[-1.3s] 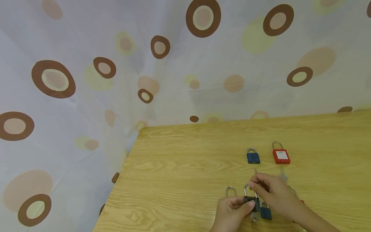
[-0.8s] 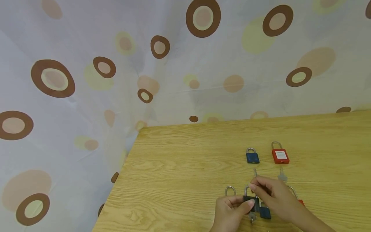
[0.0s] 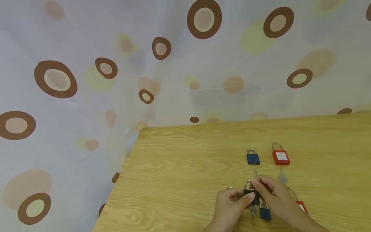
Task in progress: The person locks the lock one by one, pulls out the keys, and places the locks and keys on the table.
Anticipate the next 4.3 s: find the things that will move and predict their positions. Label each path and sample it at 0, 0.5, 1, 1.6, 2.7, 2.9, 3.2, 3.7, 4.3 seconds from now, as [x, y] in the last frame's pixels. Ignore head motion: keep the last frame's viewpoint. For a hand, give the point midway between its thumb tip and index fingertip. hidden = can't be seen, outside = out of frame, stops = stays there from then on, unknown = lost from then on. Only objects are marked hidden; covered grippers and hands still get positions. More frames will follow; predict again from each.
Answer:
black padlock: [251, 195] [242, 185] [236, 180] [215, 186] [216, 193] [217, 194] [217, 194] [219, 181] [227, 153]
small silver key with ring: [252, 210] [244, 199] [242, 201] [236, 180] [231, 175] stops
left hand: [254, 190] [245, 180] [238, 174] [220, 182] [220, 190] [221, 190] [222, 191] [222, 176] [228, 152]
right hand: [253, 182] [247, 194] [245, 203] [239, 179] [235, 177] [236, 178] [236, 179] [232, 166] [233, 150]

